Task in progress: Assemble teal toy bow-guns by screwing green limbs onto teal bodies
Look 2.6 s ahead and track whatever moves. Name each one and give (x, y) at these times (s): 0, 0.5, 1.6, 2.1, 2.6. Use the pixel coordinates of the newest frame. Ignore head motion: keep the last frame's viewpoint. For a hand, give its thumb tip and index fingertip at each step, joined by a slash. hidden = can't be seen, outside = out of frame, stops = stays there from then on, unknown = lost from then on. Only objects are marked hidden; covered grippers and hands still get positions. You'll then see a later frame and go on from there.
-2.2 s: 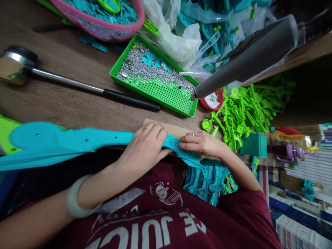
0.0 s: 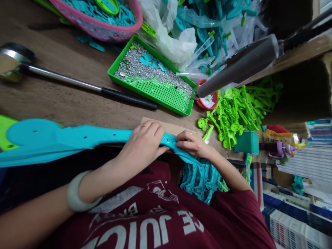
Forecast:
teal toy bow-gun with green limbs: (122, 137) (131, 140) hidden hidden hidden
left hand: (166, 146)/(164, 137) (148, 154)/(164, 147) (4, 196)/(110, 221) unknown
right hand: (179, 148)/(174, 147) (195, 170)/(197, 162) (230, 183)/(203, 175) (230, 243)/(189, 174) outside/(6, 244)

